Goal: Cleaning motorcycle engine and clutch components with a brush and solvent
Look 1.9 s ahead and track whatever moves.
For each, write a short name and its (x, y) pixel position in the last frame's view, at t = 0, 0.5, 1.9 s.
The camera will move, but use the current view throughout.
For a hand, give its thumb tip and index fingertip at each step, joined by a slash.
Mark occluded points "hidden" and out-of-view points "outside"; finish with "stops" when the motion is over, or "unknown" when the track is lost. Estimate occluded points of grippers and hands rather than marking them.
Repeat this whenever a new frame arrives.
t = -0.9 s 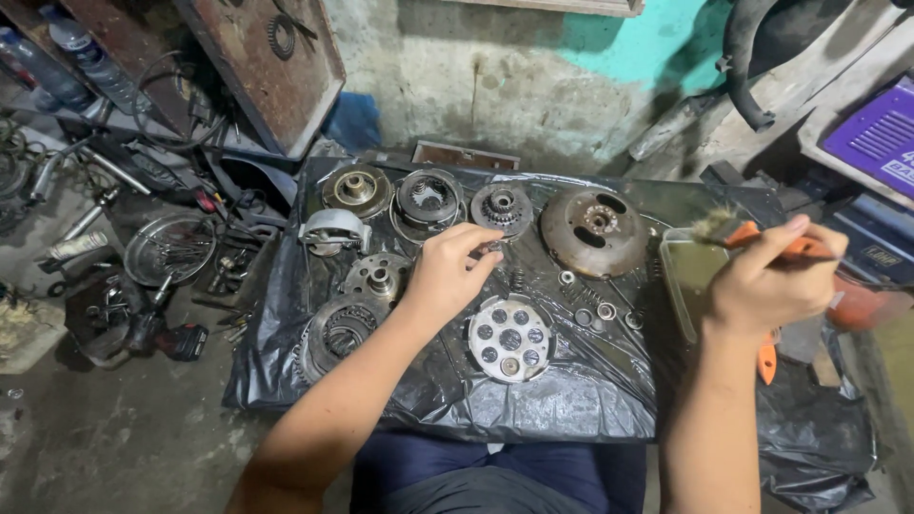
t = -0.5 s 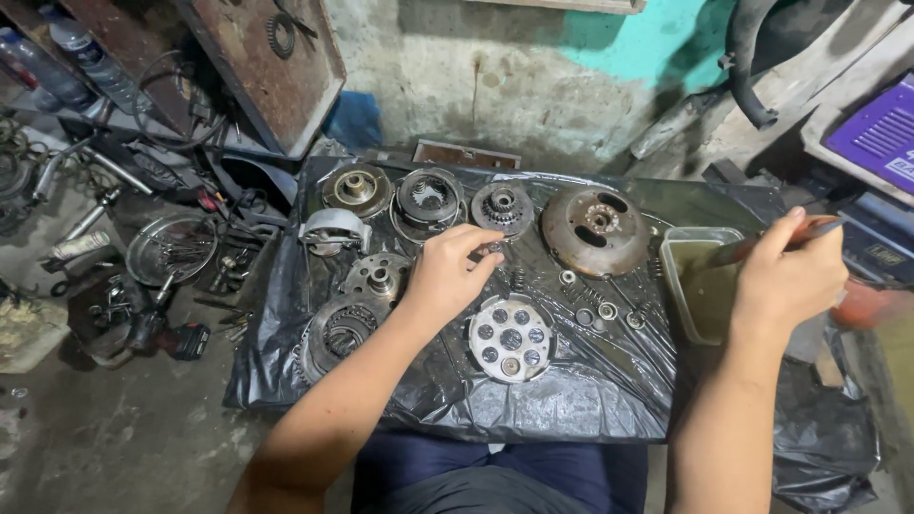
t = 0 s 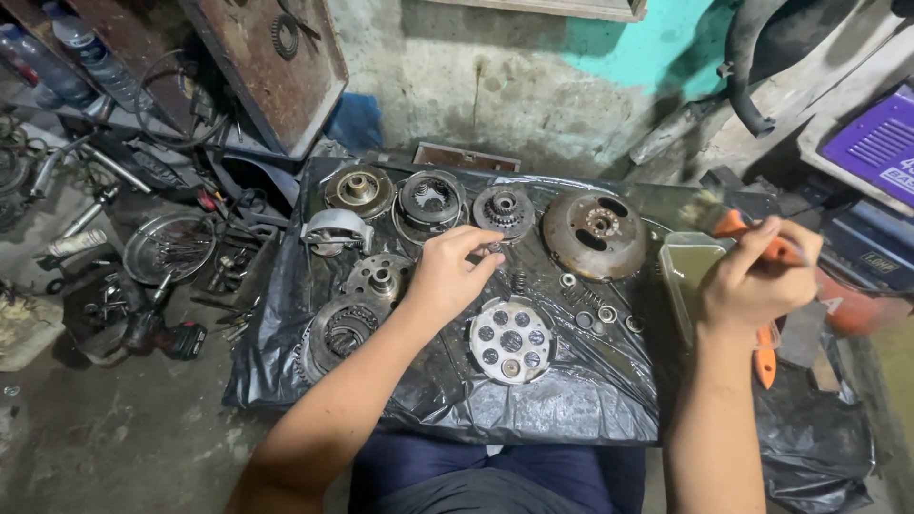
orange-handled paintbrush: (741, 230) (588, 246) (583, 248)
right hand: (780, 221)/(768, 232) (629, 244)/(609, 245) (598, 251)/(594, 253)

